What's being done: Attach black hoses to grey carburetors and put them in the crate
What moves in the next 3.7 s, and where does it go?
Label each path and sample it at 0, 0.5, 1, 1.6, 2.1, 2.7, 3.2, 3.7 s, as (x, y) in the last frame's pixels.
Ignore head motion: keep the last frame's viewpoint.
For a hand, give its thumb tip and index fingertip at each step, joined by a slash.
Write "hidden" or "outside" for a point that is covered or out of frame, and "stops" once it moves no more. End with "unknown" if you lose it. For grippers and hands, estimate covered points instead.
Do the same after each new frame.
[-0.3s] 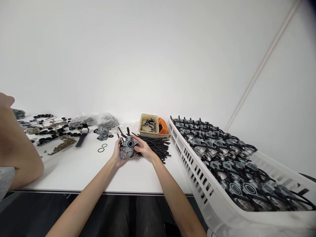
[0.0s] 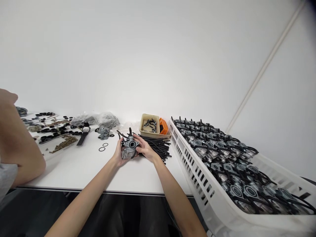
grey carburetor: (129, 148) (130, 149) (130, 149) (131, 146) (122, 139) (124, 141) (126, 142) (129, 143)
long black hose: (124, 137) (123, 137) (121, 137) (124, 137) (128, 143) (131, 143) stops
left hand: (124, 138)/(133, 143) (125, 139)/(133, 144) (125, 139)/(132, 142) (131, 141)/(134, 140) (127, 139)/(119, 133) (126, 138)/(121, 134) (126, 137)/(122, 134) (128, 139)/(127, 135)
right hand: (136, 149)/(133, 135) (136, 151)/(134, 135) (137, 149)/(135, 135) (139, 143)/(139, 134) (133, 145)/(131, 143) (135, 143)/(132, 142) (134, 144)/(134, 138) (132, 143)/(135, 135)

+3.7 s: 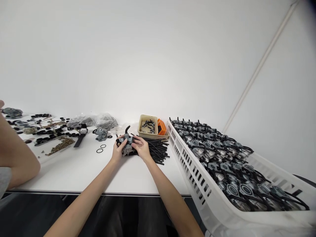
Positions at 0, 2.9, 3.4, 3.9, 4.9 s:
grey carburetor: (127, 144) (223, 166) (218, 166) (214, 159) hidden
right hand: (131, 144)/(133, 136) (220, 175)/(217, 155) (214, 174)/(206, 152) (212, 171)/(208, 149) (217, 188)/(211, 168)

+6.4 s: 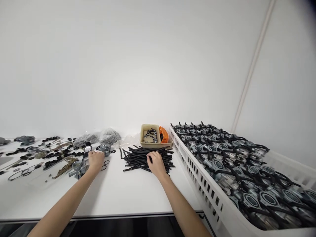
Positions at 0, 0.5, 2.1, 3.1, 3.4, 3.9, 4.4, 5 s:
grey carburetor: (104, 149) hidden (133, 180) (134, 179) (132, 179) (138, 156) (133, 159) (132, 157)
short black hose: hidden hidden hidden hidden (150, 140) (154, 140) (141, 150) (139, 152)
right hand: (149, 157)/(146, 157) (149, 157)/(146, 157) (150, 137)/(146, 138) (147, 134)/(148, 134) (149, 138)/(150, 138) (150, 141)/(151, 143) (138, 151)/(140, 148) (136, 154)/(138, 152)

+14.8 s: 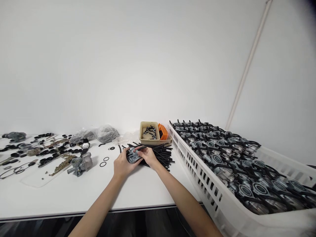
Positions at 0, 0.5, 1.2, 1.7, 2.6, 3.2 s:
grey carburetor: (132, 155) (132, 155) (130, 154) (127, 153) (118, 151) (119, 149)
short black hose: (140, 148) (138, 148) (133, 145) (118, 140) (107, 145) (109, 138)
long black hose: hidden hidden hidden (147, 146) (148, 134) (167, 136)
left hand: (140, 158)/(129, 149) (140, 157)/(130, 149) (137, 155)/(130, 149) (122, 147)/(126, 148) (108, 150)/(120, 146) (111, 148)/(119, 146)
right hand: (137, 152)/(135, 149) (136, 152)/(135, 149) (142, 147)/(138, 143) (147, 142)/(146, 142) (148, 144)/(148, 144) (157, 136)/(157, 136)

